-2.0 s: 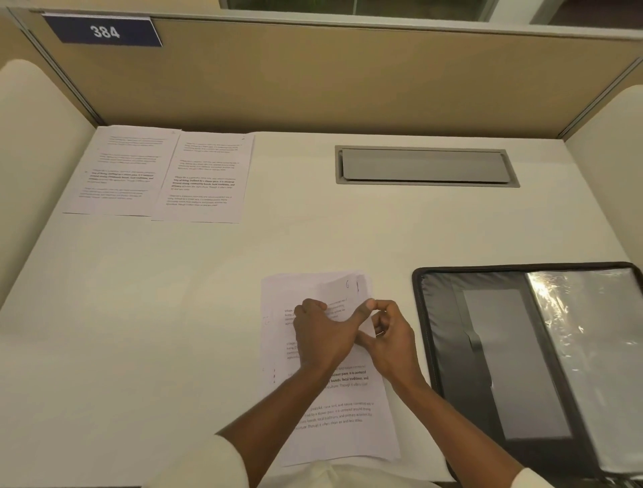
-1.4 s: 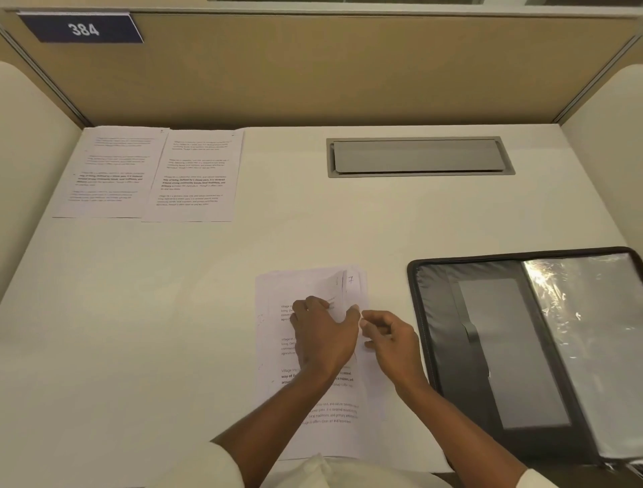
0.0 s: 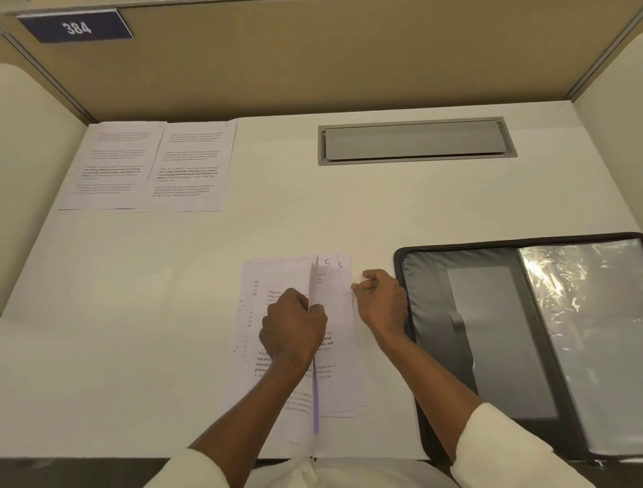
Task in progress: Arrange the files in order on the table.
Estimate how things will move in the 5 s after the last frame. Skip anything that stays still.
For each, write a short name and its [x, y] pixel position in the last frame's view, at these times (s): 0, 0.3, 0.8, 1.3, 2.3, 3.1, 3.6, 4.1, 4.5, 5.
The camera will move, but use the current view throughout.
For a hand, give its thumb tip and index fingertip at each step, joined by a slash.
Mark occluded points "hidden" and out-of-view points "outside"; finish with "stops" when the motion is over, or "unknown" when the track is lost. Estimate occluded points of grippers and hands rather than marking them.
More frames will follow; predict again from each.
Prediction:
stack of printed sheets: [296, 352] [298, 350] [284, 341] [287, 336] [282, 331] [279, 329] [287, 298] [291, 297] [290, 306] [286, 330]
printed sheet numbered 3: [347, 332] [350, 330] [348, 321] [359, 315] [343, 321] [351, 179] [281, 158] [271, 162] stops
left hand: [312, 307]/[308, 309] [319, 304]/[312, 304] [322, 299]/[312, 300] [319, 293]/[310, 295] [326, 288]/[321, 296] [320, 289]/[318, 294] [327, 287]/[321, 283] [317, 290]/[312, 287] [322, 290]/[320, 285] [305, 292]/[308, 293]
right hand: [355, 285]/[363, 276] [339, 274]/[354, 271] [361, 260]/[364, 266] [353, 272]/[367, 294] [343, 283]/[339, 286] [381, 158]/[388, 161] [306, 138]/[318, 135] [294, 140]/[310, 138] [310, 161]/[322, 160] [336, 278]/[336, 281]

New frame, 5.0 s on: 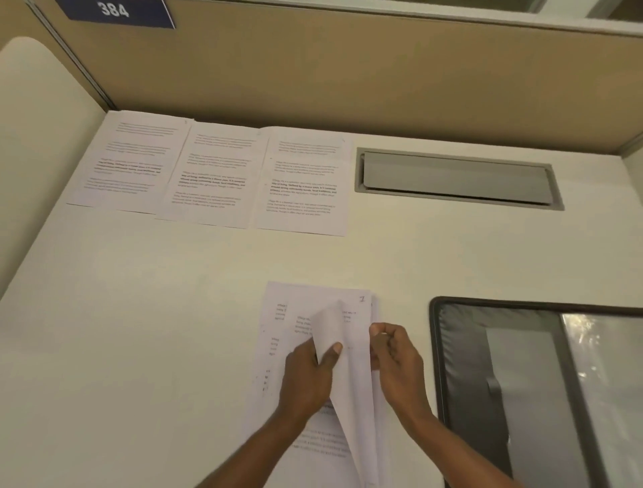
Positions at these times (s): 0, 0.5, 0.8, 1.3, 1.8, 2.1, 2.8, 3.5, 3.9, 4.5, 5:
stack of printed sheets: [313, 382] [316, 390] [319, 390] [317, 393] [314, 393] [313, 391] [313, 393] [304, 392] [298, 385] [299, 359] [300, 349]
printed sheet numbered 4: hidden hidden [364, 325] [364, 325] [364, 325] [365, 371] [367, 377] [369, 378] [374, 342] [415, 188] [392, 186]
left hand: [337, 340]/[340, 341] [332, 343]/[297, 306] [345, 347]/[343, 344] [363, 339]/[342, 341] [341, 342]/[337, 348] [342, 342]/[337, 347] [370, 350]/[343, 346] [351, 343]/[345, 352] [343, 343]/[334, 355] [347, 340]/[334, 356] [351, 339]/[340, 350]
right hand: [375, 332]/[371, 332] [365, 354]/[376, 338] [357, 352]/[351, 353] [364, 355]/[352, 361] [373, 313]/[389, 295] [362, 304]/[381, 307] [362, 321]/[371, 328] [361, 328]/[377, 316] [398, 313]/[411, 302] [454, 164]/[466, 158] [427, 166]/[442, 163]

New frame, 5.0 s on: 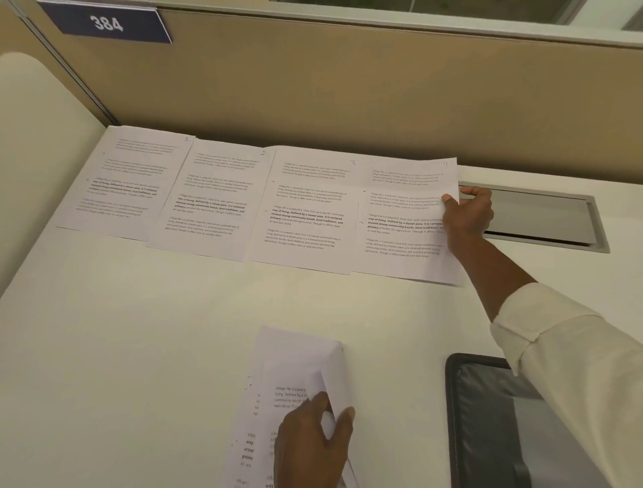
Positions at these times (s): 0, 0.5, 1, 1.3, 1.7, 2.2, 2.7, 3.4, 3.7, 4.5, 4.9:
stack of printed sheets: [291, 418] [292, 417] [295, 438] [306, 457] [309, 466] [310, 463] [311, 461] [316, 467] [311, 467] [309, 471] [297, 472]
left hand: [351, 411]/[339, 419] [354, 409]/[347, 422] [360, 404]/[338, 419] [346, 401]/[331, 421] [353, 411]/[330, 429] [333, 412]/[339, 409] [366, 416]/[314, 364] [378, 412]/[354, 408] [379, 409]/[353, 405] [354, 407]/[353, 420] [356, 411]/[351, 418]
right hand: [448, 197]/[466, 194] [447, 202]/[471, 198] [407, 292]/[414, 291] [393, 387]/[387, 386] [375, 422]/[383, 390] [379, 404]/[373, 415] [385, 403]/[379, 415] [381, 408]/[376, 415] [366, 428]/[375, 422] [374, 415]/[377, 420] [413, 399]/[421, 406]

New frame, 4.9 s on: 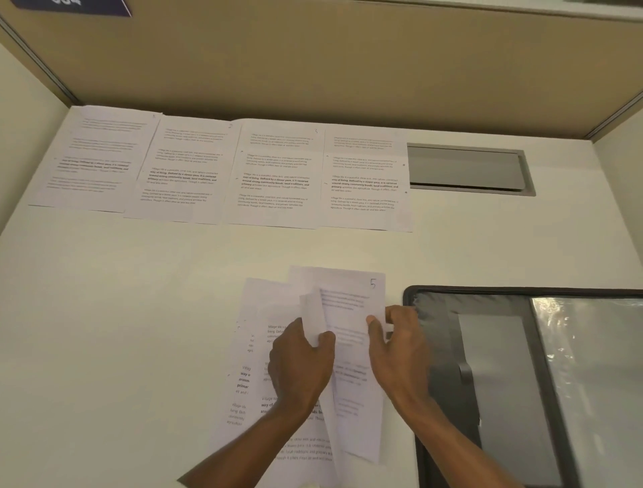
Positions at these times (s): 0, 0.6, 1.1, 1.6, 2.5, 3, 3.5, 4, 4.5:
stack of printed sheets: [278, 382] [294, 361] [300, 335] [300, 335] [291, 366] [286, 382] [290, 388] [292, 393] [279, 409]
printed sheet numbered 5: [347, 360] [460, 205] [468, 183] [463, 187] [457, 182] stops
printed sheet numbered 6: hidden hidden hidden hidden hidden hidden [303, 394] [304, 401] [319, 354]
left hand: [326, 332]/[322, 337] [321, 334]/[318, 341] [328, 340]/[325, 327] [329, 338]/[328, 325] [320, 330]/[323, 333] [316, 322]/[300, 357] [324, 324]/[336, 348] [302, 348]/[296, 351] [263, 366]/[235, 350]
right hand: [373, 317]/[379, 321] [505, 166]/[514, 165] [495, 145]/[506, 146] [485, 154]/[499, 154] [388, 287]/[382, 287] [354, 337]/[354, 326] [353, 331]/[354, 327] [336, 348]/[352, 335] [348, 347]/[363, 354]

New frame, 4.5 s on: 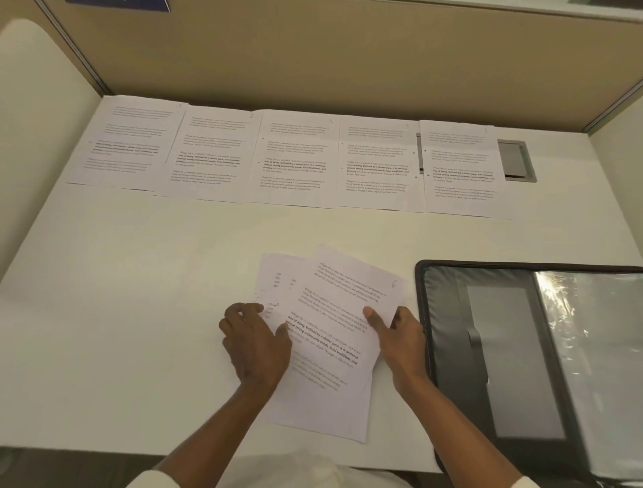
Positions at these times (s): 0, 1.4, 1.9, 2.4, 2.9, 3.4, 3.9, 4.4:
stack of printed sheets: [301, 367] hidden hidden [315, 318] [322, 335] [313, 350] [311, 356] [294, 349]
printed sheet numbered 6: [337, 320] [560, 179] [550, 180] [553, 178] [547, 178] stops
printed sheet numbered 9: hidden [312, 322] [312, 322] [312, 322] [312, 322] [318, 352] [329, 356] [387, 321]
right hand: [366, 310]/[379, 318] [602, 161]/[611, 166] [579, 164]/[593, 167] [583, 166]/[601, 175] [447, 249]/[449, 246] [355, 324]/[374, 315] [359, 331]/[367, 326] [419, 299]/[423, 295]

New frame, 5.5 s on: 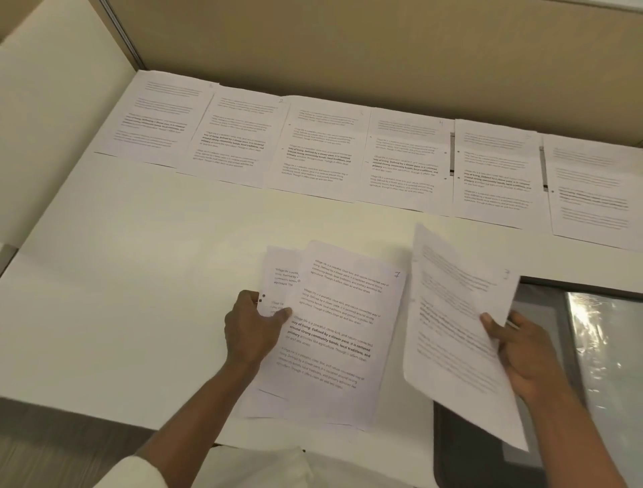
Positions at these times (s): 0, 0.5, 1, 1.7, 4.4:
printed sheet numbered 9: [462, 332] [339, 351] [325, 344] [322, 347] hidden
printed sheet numbered 7: [335, 330] [402, 290] [385, 332] [428, 286] [92, 229]
left hand: [287, 309]/[264, 302] [307, 305]/[270, 300] [288, 325]/[275, 308] [284, 324]/[271, 308] unknown
right hand: [479, 319]/[479, 308] [379, 325]/[387, 319] [401, 309]/[415, 302] [471, 253]/[479, 260] unknown

